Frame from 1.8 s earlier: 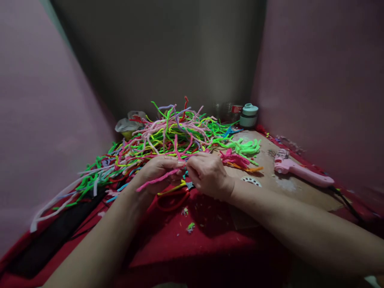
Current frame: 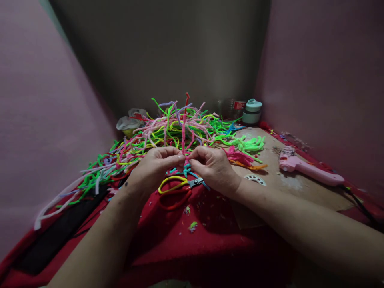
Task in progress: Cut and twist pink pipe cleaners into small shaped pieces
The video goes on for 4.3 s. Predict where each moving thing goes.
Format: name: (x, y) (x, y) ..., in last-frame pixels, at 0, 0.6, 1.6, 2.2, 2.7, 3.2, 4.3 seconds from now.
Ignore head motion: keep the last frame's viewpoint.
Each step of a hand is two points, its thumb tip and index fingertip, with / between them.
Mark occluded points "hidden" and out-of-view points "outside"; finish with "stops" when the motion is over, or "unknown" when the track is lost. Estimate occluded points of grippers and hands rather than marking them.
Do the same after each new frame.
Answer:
pink pipe cleaner: (184, 149) (183, 156) (178, 169) (185, 160) (187, 161) (185, 161) (186, 174)
right hand: (192, 161)/(188, 164) (187, 155)/(187, 161) (185, 163)/(186, 170) (183, 166)/(188, 177) (183, 166)/(186, 176) (183, 167)/(188, 178) (184, 168)/(186, 169)

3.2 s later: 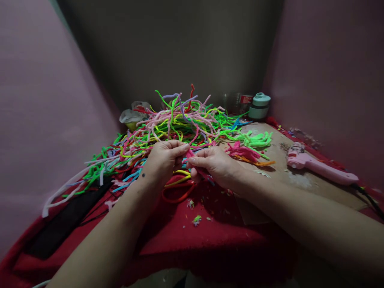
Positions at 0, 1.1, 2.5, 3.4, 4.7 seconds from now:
pink pipe cleaner: (190, 154) (191, 168) (207, 147) (197, 148) (196, 148)
left hand: (193, 147)/(185, 153) (197, 150)/(193, 155) (199, 158)/(203, 154) (194, 157)/(195, 159) (199, 154)/(190, 143)
right hand: (187, 160)/(193, 172) (189, 162)/(191, 162) (206, 140)/(209, 140) (199, 154)/(200, 156) (199, 154)/(202, 158)

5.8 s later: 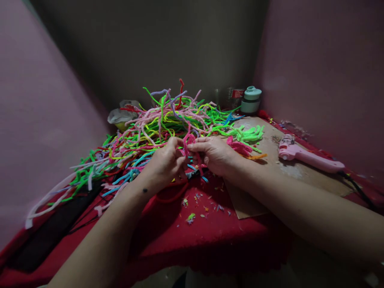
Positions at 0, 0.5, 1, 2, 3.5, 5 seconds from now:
pink pipe cleaner: (188, 145) (189, 146) (192, 146) (183, 138) (189, 140) (186, 151)
left hand: (189, 161)/(187, 151) (193, 165)/(193, 163) (192, 157)/(188, 152) (180, 144)/(177, 146) (189, 150)/(189, 147) (184, 154)/(177, 156)
right hand: (187, 147)/(192, 148) (186, 145)/(190, 146) (190, 142)/(191, 144) (183, 162)/(185, 160) (190, 145)/(188, 151) (186, 142)/(188, 144)

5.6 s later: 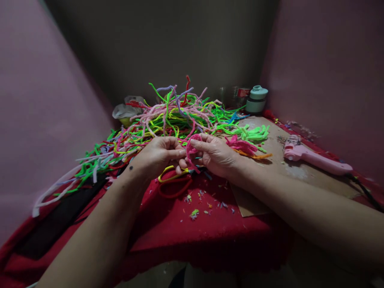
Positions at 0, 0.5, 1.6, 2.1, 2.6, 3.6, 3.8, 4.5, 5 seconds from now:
pink pipe cleaner: (191, 148) (193, 145) (192, 156) (190, 154) (189, 149) (189, 149) (193, 136) (199, 131) (198, 133)
left hand: (192, 155)/(183, 155) (189, 157)/(180, 157) (191, 151)/(189, 156) (191, 157)/(187, 160) (189, 147)/(180, 154) (188, 140)/(185, 146) (191, 142)/(189, 146) (183, 134)/(183, 138) (203, 146)/(199, 154)
right hand: (190, 141)/(193, 142) (188, 147)/(194, 143) (186, 163)/(190, 165) (187, 164)/(194, 170) (186, 159)/(193, 166) (187, 155)/(192, 162) (189, 144)/(191, 149) (194, 131)/(200, 135) (190, 137)/(196, 141)

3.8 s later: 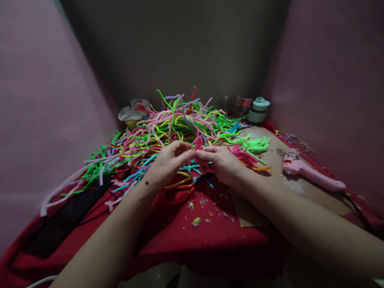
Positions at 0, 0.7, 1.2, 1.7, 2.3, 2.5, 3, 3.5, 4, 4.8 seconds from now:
pink pipe cleaner: (199, 147) (205, 143) (203, 145) (199, 144) (194, 157) (195, 159) (196, 165) (198, 163) (198, 160) (198, 158)
left hand: (197, 153)/(194, 156) (189, 145)/(189, 147) (208, 158)/(204, 164) (186, 147)/(186, 147) (199, 162)/(198, 164) (199, 161)/(197, 164) (199, 157)/(196, 159) (200, 155)/(197, 161) (201, 156)/(195, 163) (201, 156)/(198, 160)
right hand: (195, 155)/(196, 159) (200, 143)/(206, 146) (197, 149)/(201, 152) (194, 149)/(200, 155) (195, 169)/(200, 171) (195, 170)/(199, 173) (194, 171)/(198, 173) (195, 170)/(202, 175) (197, 168)/(202, 174) (199, 160)/(203, 167)

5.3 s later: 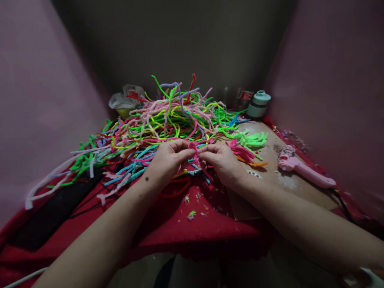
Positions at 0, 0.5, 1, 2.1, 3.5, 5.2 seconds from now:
pink pipe cleaner: (194, 153) (196, 153) (196, 152) (193, 154) (199, 169) (208, 149)
left hand: (197, 151)/(196, 153) (199, 155)/(196, 157) (197, 156)/(195, 161) (197, 154)/(192, 159) (196, 153)/(193, 158) (192, 143)/(185, 150)
right hand: (199, 157)/(198, 159) (198, 159)/(201, 164) (199, 159)/(199, 164) (194, 164)/(195, 170) (192, 165)/(199, 172) unknown

